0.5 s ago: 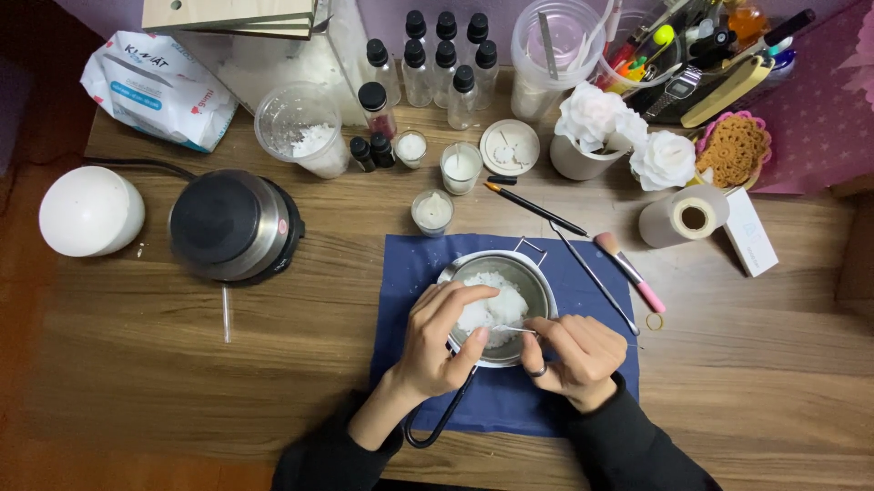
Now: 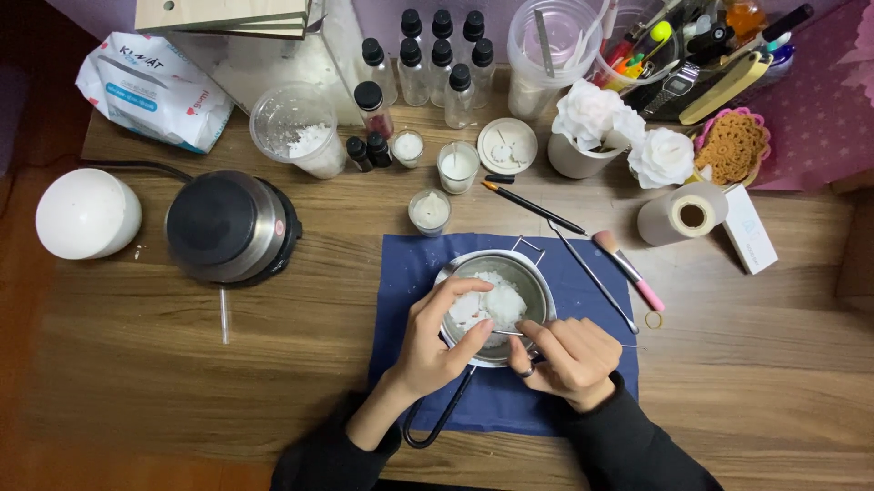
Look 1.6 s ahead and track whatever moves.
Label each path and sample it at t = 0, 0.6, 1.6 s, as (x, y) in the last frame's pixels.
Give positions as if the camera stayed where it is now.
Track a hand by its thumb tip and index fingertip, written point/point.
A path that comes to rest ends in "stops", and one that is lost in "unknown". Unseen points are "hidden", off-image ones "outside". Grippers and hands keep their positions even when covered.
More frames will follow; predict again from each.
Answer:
white wax chunk: (468, 311) (489, 299) (482, 317)
left hand: (488, 320)/(488, 291) (485, 319)/(499, 269) (506, 335)/(503, 305)

